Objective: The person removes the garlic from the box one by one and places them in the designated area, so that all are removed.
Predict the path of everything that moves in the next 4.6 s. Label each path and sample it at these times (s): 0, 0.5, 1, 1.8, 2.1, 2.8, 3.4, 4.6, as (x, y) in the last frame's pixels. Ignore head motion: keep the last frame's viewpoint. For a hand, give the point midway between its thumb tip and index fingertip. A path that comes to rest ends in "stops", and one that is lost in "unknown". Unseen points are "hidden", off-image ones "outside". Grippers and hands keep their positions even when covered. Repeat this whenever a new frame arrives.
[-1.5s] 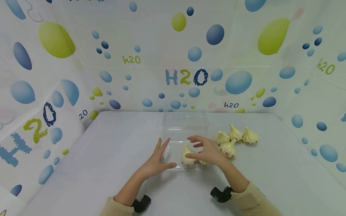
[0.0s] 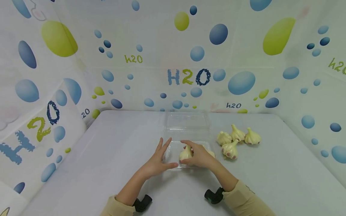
garlic bulb: (186, 155) (186, 152) (188, 149) (199, 144) (204, 142) (227, 143) (244, 142) (254, 145)
right hand: (176, 151) (178, 150) (180, 147) (191, 141) (195, 138) (219, 138) (236, 136) (246, 141)

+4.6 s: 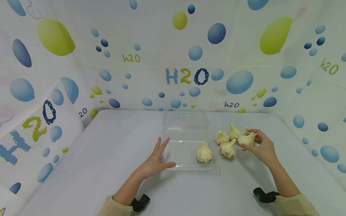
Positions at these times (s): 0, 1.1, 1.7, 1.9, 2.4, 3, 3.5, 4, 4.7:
garlic bulb: (247, 142) (240, 146) stops
right hand: (239, 138) (235, 141) (240, 136) (240, 135) (232, 136) (214, 141) (200, 143) (193, 145) (189, 148)

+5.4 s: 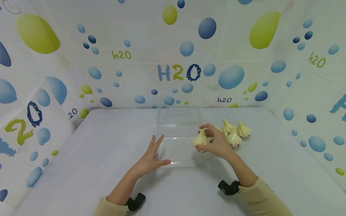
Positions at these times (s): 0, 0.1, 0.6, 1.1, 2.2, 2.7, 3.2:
garlic bulb: (201, 142) (203, 141) (210, 139) (222, 137) (249, 133) (253, 136) (251, 139)
right hand: (192, 137) (194, 136) (202, 134) (215, 131) (242, 129) (246, 130) (244, 134)

